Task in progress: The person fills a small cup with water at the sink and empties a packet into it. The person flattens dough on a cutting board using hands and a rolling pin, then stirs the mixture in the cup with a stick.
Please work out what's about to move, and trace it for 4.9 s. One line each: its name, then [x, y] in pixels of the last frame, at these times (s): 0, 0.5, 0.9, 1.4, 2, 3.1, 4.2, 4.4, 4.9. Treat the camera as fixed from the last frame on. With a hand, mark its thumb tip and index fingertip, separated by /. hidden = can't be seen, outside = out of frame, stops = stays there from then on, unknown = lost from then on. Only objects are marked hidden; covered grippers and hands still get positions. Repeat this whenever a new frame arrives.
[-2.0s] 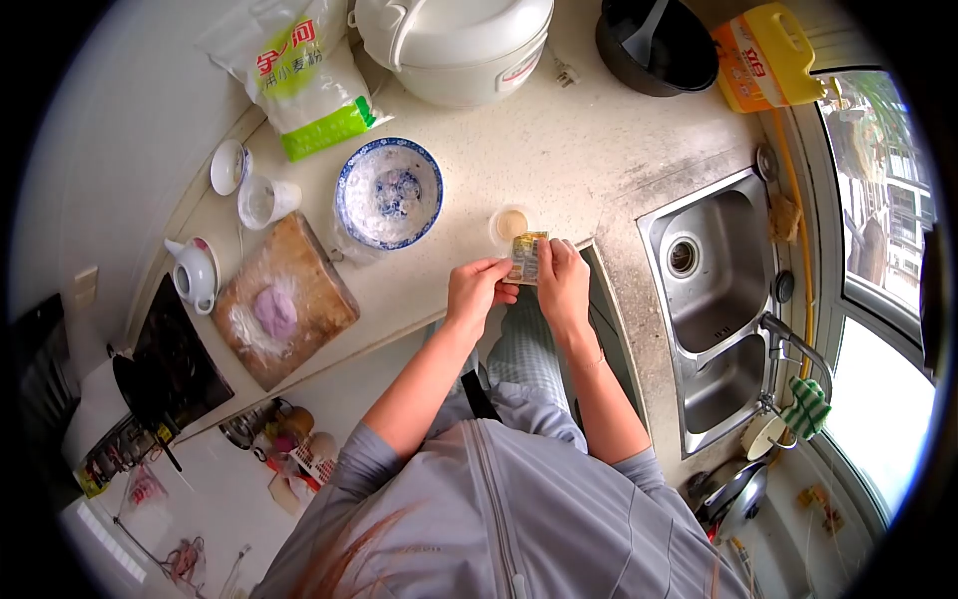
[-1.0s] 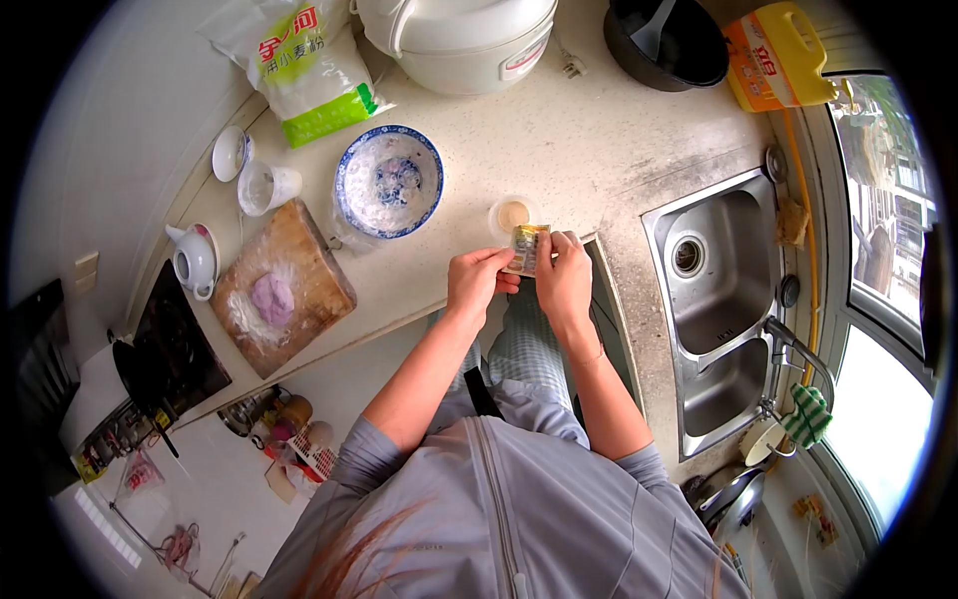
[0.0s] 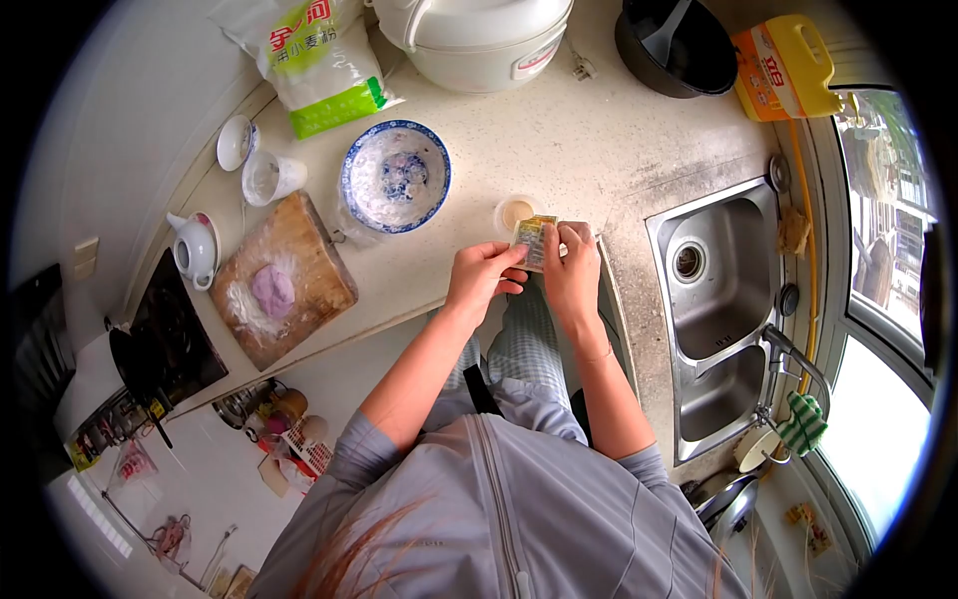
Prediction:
small yellow packet: [533, 243] [532, 260] [530, 265] [526, 264] [528, 264] [358, 307] [344, 318] [343, 309] [322, 339]
small clear plastic cup: [516, 214] [516, 214] [516, 214] [516, 214] [516, 214] [516, 214] [516, 214] [516, 214] [490, 225]
left hand: [522, 245]/[524, 253] [516, 244]/[522, 251] [516, 245]/[518, 248] [512, 244]/[514, 249] [517, 245]/[517, 246] [360, 326]/[362, 315] [354, 335]/[359, 327] [349, 326]/[354, 323] [324, 347]/[330, 340]
right hand: [550, 229]/[551, 237] [529, 244]/[530, 247] [534, 247]/[534, 251] [534, 240]/[535, 248] [534, 244]/[534, 245] [375, 334]/[374, 316] [427, 350]/[437, 335] [495, 320]/[530, 279] [477, 252]/[494, 205]

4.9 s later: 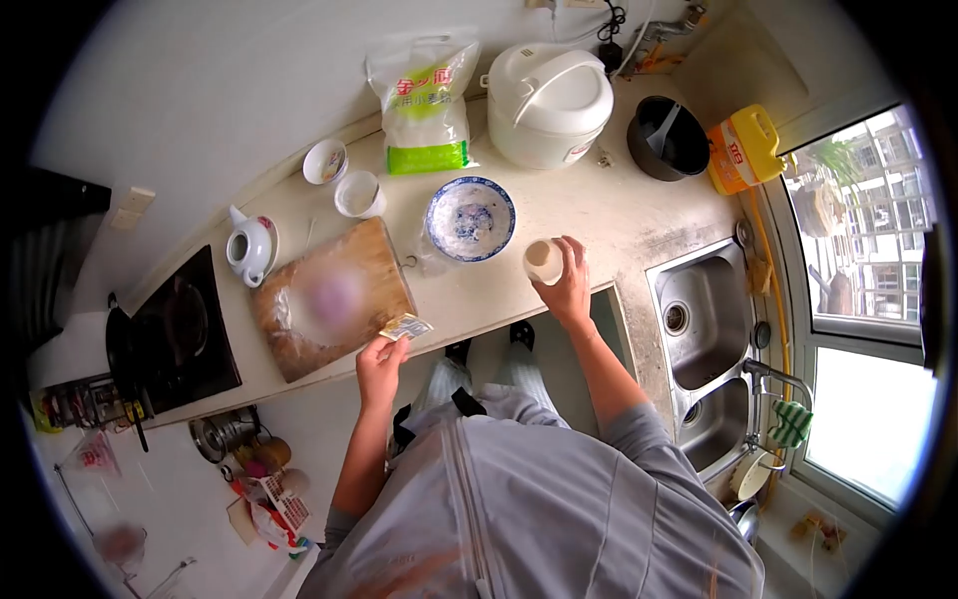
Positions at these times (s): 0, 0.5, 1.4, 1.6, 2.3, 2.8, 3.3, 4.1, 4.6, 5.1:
small yellow packet: [404, 328] [343, 312] [313, 163] stops
small clear plastic cup: [543, 261] [493, 270] [504, 315] [533, 327] [677, 455] [729, 452] [732, 449] [739, 450] [736, 444] [729, 472]
left hand: [402, 338]/[404, 335] [353, 323]/[351, 319] [308, 176]/[300, 176] [318, 195]/[309, 183] [672, 473]/[696, 447] [729, 466]/[749, 446] [731, 462]/[752, 443] [739, 464]/[758, 444] [738, 461]/[756, 437] [726, 492]/[749, 470]
right hand: [536, 277]/[556, 240] [478, 288]/[501, 248] [483, 327]/[513, 296] [508, 332]/[551, 312] [673, 473]/[698, 470] [752, 446]/[761, 439] [750, 434]/[749, 434] [751, 432]/[750, 433] [754, 435]/[752, 437] [685, 544]/[695, 540]

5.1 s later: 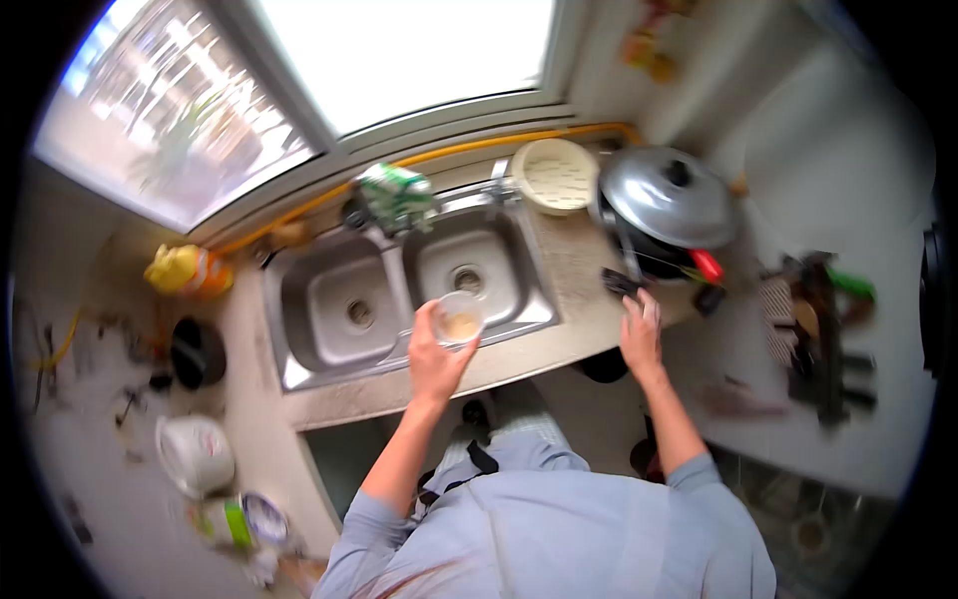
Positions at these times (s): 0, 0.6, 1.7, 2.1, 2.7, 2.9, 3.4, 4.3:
small clear plastic cup: [457, 320] [510, 414] [413, 590] outside outside outside outside outside
wooden chopstick: hidden hidden [532, 581] outside outside outside outside outside
left hand: [477, 337]/[440, 301] [523, 431]/[498, 392] [433, 581]/outside outside outside outside outside outside
right hand: [626, 320]/[625, 300] [815, 381]/[823, 369] [534, 582]/[525, 579] outside outside outside outside outside

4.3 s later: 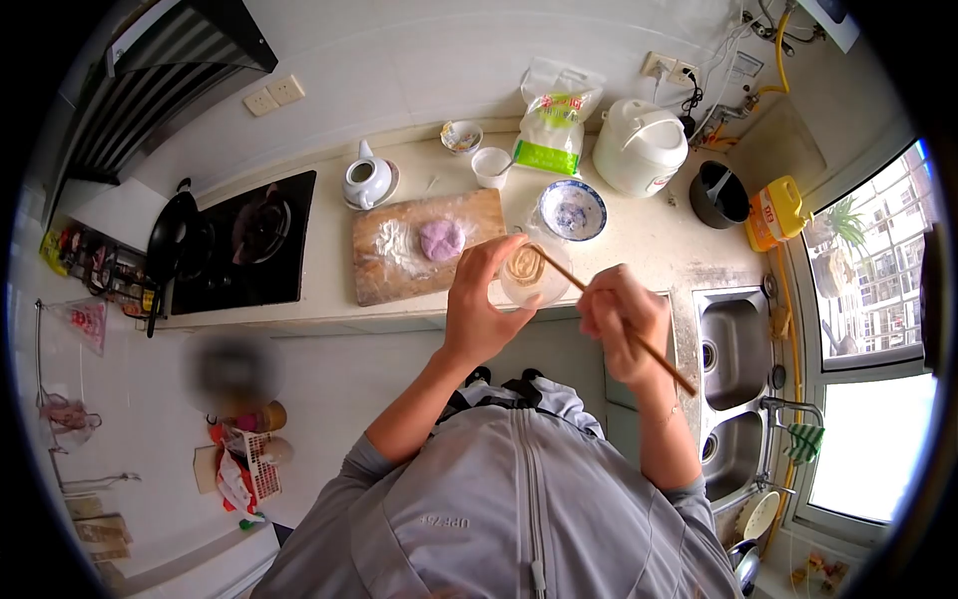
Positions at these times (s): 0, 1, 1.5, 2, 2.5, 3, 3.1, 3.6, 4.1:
small clear plastic cup: [533, 271] [529, 262] [526, 266] [518, 273] [508, 269] [434, 252] [414, 251] [372, 228] [338, 251]
wooden chopstick: [612, 319] [613, 313] [593, 310] [604, 303] [601, 290] [493, 243] [460, 235] [419, 231] [477, 245]
left hand: [536, 296]/[521, 239] [532, 284]/[519, 231] [529, 287]/[514, 233] [519, 297]/[509, 242] [509, 294]/[493, 243] [440, 269]/[415, 230] [419, 266]/[393, 229] [368, 245]/[360, 205] [348, 256]/[324, 239]
right hand: [600, 301]/[597, 306] [597, 286]/[593, 296] [579, 290]/[574, 294] [588, 283]/[581, 299] [585, 270]/[577, 285] [479, 230]/[474, 243] [449, 228]/[443, 240] [419, 225]/[417, 226] [488, 243]/[480, 241]

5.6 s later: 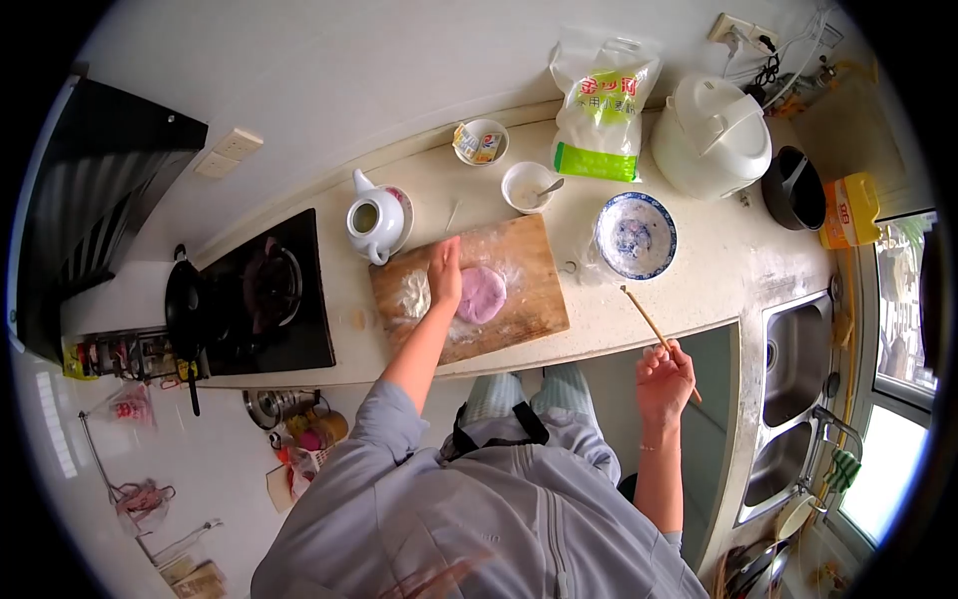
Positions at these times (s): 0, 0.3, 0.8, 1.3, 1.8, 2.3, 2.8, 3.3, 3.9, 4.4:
wooden chopstick: [662, 343] [677, 332] [693, 393] [649, 537] outside outside outside outside outside [599, 513]
steel rolling pin with black end: hidden hidden hidden hidden outside outside outside outside [527, 527] [408, 335]
left hand: [459, 243]/[454, 234] [480, 300]/[461, 269] [472, 346]/[474, 327] [533, 296]/[543, 264] [588, 345]/[602, 330] outside outside outside [508, 551]/[511, 544] [426, 379]/[410, 379]
right hand: [677, 347]/[673, 345] [689, 334]/[686, 332] [704, 403]/[701, 401] [635, 562]/[636, 559] outside outside outside outside outside [617, 525]/[611, 530]

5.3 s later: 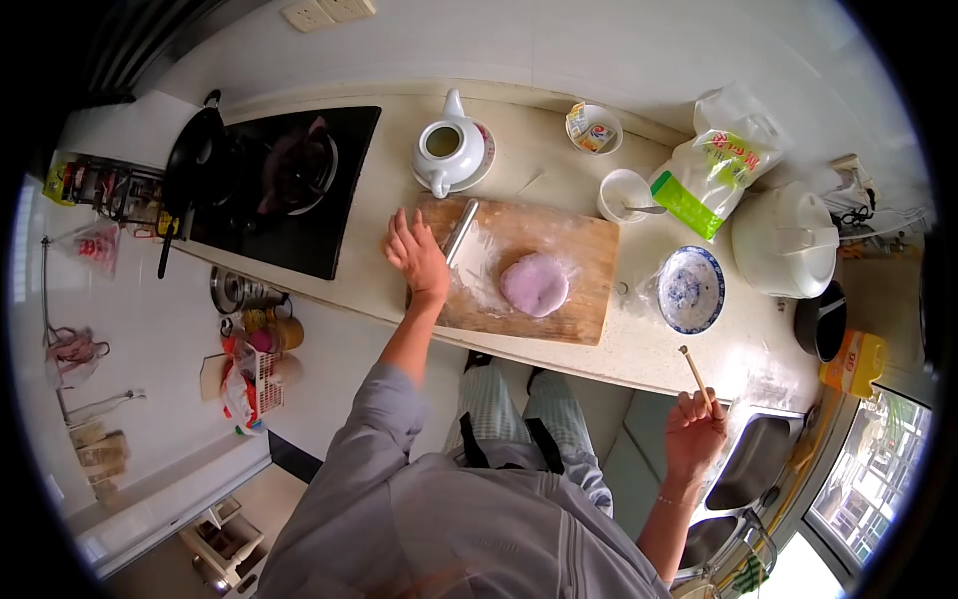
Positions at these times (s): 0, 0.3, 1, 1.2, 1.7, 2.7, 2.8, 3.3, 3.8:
wooden chopstick: [700, 385] [697, 366] [624, 287] [572, 249] [563, 208] [596, 306] [587, 305] [442, 261] [370, 246]
steel rolling pin with black end: [454, 244] [445, 252] [527, 294] [521, 295] [516, 269] [527, 315] [526, 315] [419, 323] [357, 318]
left hand: [430, 229]/[411, 210] [453, 251]/[432, 230] [532, 298]/[536, 259] [541, 268]/[535, 233] [539, 230]/[536, 205] [554, 320]/[552, 290] [553, 319]/[549, 295] [419, 336]/[409, 325] [357, 323]/[354, 319]
right hand: [716, 401]/[713, 399] [717, 378]/[711, 377] [644, 284]/[635, 282] [559, 259]/[567, 233] [551, 218]/[556, 197] [582, 310]/[592, 288] [563, 311]/[581, 286] [436, 256]/[436, 253] [377, 259]/[363, 232]

